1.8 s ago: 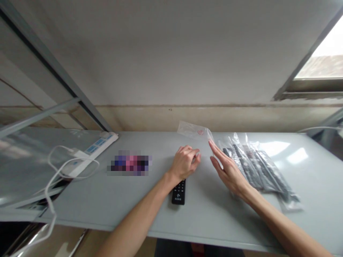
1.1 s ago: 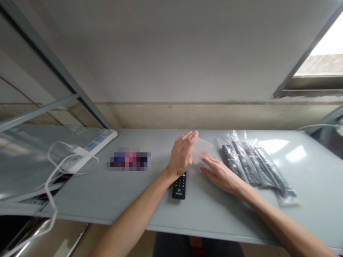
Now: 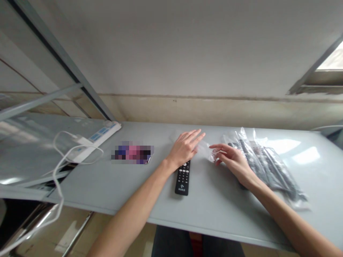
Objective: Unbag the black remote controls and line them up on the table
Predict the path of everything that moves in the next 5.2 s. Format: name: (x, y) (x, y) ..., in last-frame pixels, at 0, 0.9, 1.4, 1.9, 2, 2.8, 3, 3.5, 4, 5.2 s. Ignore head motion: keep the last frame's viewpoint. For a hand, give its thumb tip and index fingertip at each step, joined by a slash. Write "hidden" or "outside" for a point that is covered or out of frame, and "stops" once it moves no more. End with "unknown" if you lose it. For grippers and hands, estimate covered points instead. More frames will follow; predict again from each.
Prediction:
black remote control with white logo: (184, 172) (184, 172) (184, 172) (184, 172) (184, 172) (184, 172) (184, 172) (184, 172) (187, 176) (224, 163)
clear plastic sleeve: (199, 148) (199, 145) (199, 145) (198, 145) (197, 145) (181, 147) (181, 147) (177, 147) (181, 146) (175, 142)
left hand: (197, 146)/(205, 135) (198, 144)/(198, 146) (195, 144)/(203, 140) (193, 145)/(203, 138) (195, 146)/(203, 139) (199, 155)/(206, 152) (198, 154)/(203, 153) (194, 148)/(198, 144) (197, 146)/(201, 145) (195, 146)/(197, 143)
right hand: (215, 153)/(209, 148) (213, 153)/(216, 142) (216, 151)/(215, 153) (213, 154)/(208, 149) (211, 156)/(205, 150) (207, 164)/(196, 157) (207, 164)/(196, 157) (209, 167)/(197, 169) (194, 188)/(183, 183) (240, 141)/(234, 146)

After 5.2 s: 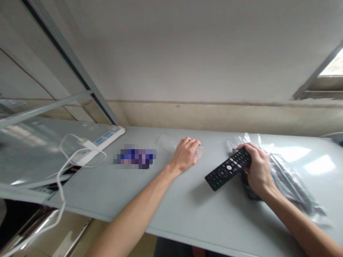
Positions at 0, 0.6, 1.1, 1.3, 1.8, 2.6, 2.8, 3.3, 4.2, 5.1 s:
black remote control with white logo: (229, 168) (229, 155) (230, 157) (227, 155) (232, 155) (232, 154) (230, 155) (225, 155) (212, 161) (190, 159)
clear plastic sleeve: (178, 146) (178, 150) (179, 151) (178, 151) (179, 151) (180, 151) (180, 151) (179, 151) (187, 158) (192, 156)
left hand: (198, 151)/(200, 148) (199, 155)/(203, 153) (202, 154)/(204, 154) (201, 157)/(204, 154) (199, 154)/(204, 151) (201, 153)/(205, 152) (203, 155)/(206, 153) (200, 158)/(206, 151) (210, 162)/(217, 147) (206, 158)/(208, 152)
right hand: (245, 145)/(239, 151) (251, 144)/(244, 148) (249, 145)/(243, 149) (247, 145)/(243, 148) (253, 144)/(249, 148) (251, 146)/(247, 147) (251, 146)/(246, 148) (248, 148)/(242, 150) (227, 152)/(231, 149) (216, 163)/(210, 162)

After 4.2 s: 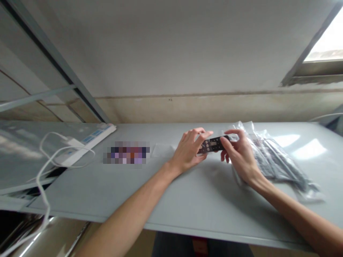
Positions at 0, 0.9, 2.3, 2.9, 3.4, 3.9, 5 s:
black remote control with white logo: (206, 146) (184, 147) (218, 150) (207, 150) (207, 150) (206, 153) (209, 154)
clear plastic sleeve: (181, 148) (186, 147) (217, 149) (206, 148) (206, 148) (205, 152) (209, 153)
black remote in clear plastic bag: (242, 161) (242, 161) (242, 161) (224, 158) (225, 160) (223, 164) (226, 160)
bunch of bagged black remotes: (272, 160) (272, 160) (273, 163) (251, 152) (254, 157) (250, 152) (250, 152)
left hand: (205, 151)/(211, 134) (201, 148)/(203, 141) (208, 157)/(216, 147) (209, 150)/(213, 145) (215, 163)/(220, 151) (217, 168)/(223, 155) (205, 150)/(208, 150)
right hand: (221, 138)/(225, 135) (210, 149)/(205, 150) (249, 145)/(245, 132) (221, 144)/(218, 135) (242, 141)/(238, 136) (204, 146)/(194, 135) (211, 145)/(199, 133)

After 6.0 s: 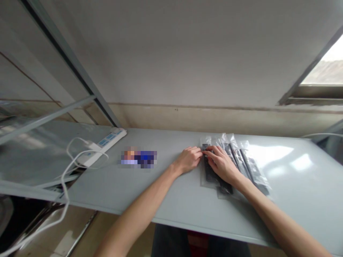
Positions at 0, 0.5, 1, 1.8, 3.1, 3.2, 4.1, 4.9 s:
black remote control with white logo: (210, 164) (210, 164) (210, 164) (208, 163) (204, 161) (203, 161) (192, 144) (202, 144)
clear plastic sleeve: (209, 163) (209, 163) (209, 162) (208, 161) (204, 161) (204, 160) (192, 140) (200, 143)
left hand: (201, 157)/(200, 160) (201, 158)/(202, 161) (201, 157)/(201, 161) (201, 157)/(203, 158) (204, 158)/(205, 155) (203, 156)/(206, 152) (196, 147)/(194, 140) (189, 137)/(193, 136)
right hand: (210, 158)/(201, 153) (210, 158)/(202, 154) (210, 158)/(202, 154) (214, 154)/(210, 153) (212, 158)/(210, 162) (212, 159)/(209, 163) (206, 162)/(199, 149) (218, 145)/(218, 152)

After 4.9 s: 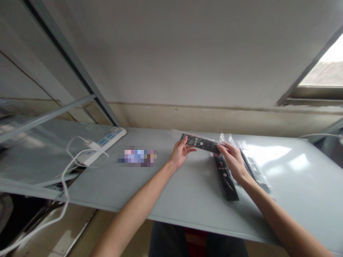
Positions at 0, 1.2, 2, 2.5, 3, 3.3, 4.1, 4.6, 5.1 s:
black remote control with white logo: (201, 143) (207, 141) (205, 144) (200, 142) (194, 149) (187, 155) (190, 169) (190, 173) (190, 173)
clear plastic sleeve: (199, 143) (216, 139) (227, 139) (232, 139) (237, 134) (227, 140) (210, 145) (209, 145) (209, 142)
left hand: (188, 137)/(193, 136) (191, 139)/(193, 140) (193, 143)/(194, 142) (193, 144)/(191, 143) (198, 157)/(201, 139) (194, 142)/(196, 144) (198, 157)/(201, 144) (198, 164)/(208, 148) (196, 152)/(200, 134)
right hand: (217, 145)/(217, 152) (239, 137)/(233, 141) (248, 135)/(245, 134) (254, 144)/(255, 140) (261, 143)/(263, 142) (237, 138)/(240, 143) (221, 145)/(228, 139) (221, 145)/(227, 136) (221, 146)/(223, 132)

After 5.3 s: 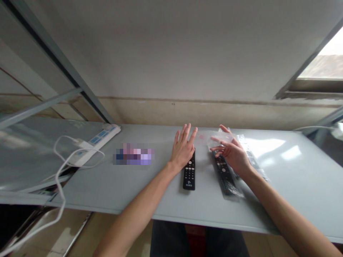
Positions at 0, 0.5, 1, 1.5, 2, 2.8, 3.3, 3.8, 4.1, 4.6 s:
clear plastic sleeve: (209, 138) (206, 138) (195, 139) stops
black remote in clear plastic bag: (225, 171) (225, 171) (225, 171) (225, 171) (225, 171) (225, 171) (210, 169) (210, 166) (209, 130) (211, 132)
left hand: (190, 144)/(198, 128) (187, 143)/(200, 126) (181, 145)/(194, 131) (186, 145)/(194, 140) (197, 150)/(198, 140) (199, 152)/(199, 133) (197, 152)/(199, 132) (195, 153)/(196, 130) (196, 152)/(191, 128) (191, 146)/(194, 138)
right hand: (223, 143)/(221, 127) (220, 142)/(220, 128) (215, 145)/(211, 135) (205, 152)/(201, 143) (208, 152)/(203, 141) (205, 151)/(196, 143) (206, 150)/(200, 146) (214, 176)/(211, 157) (214, 143)/(215, 136) (223, 139)/(222, 144)

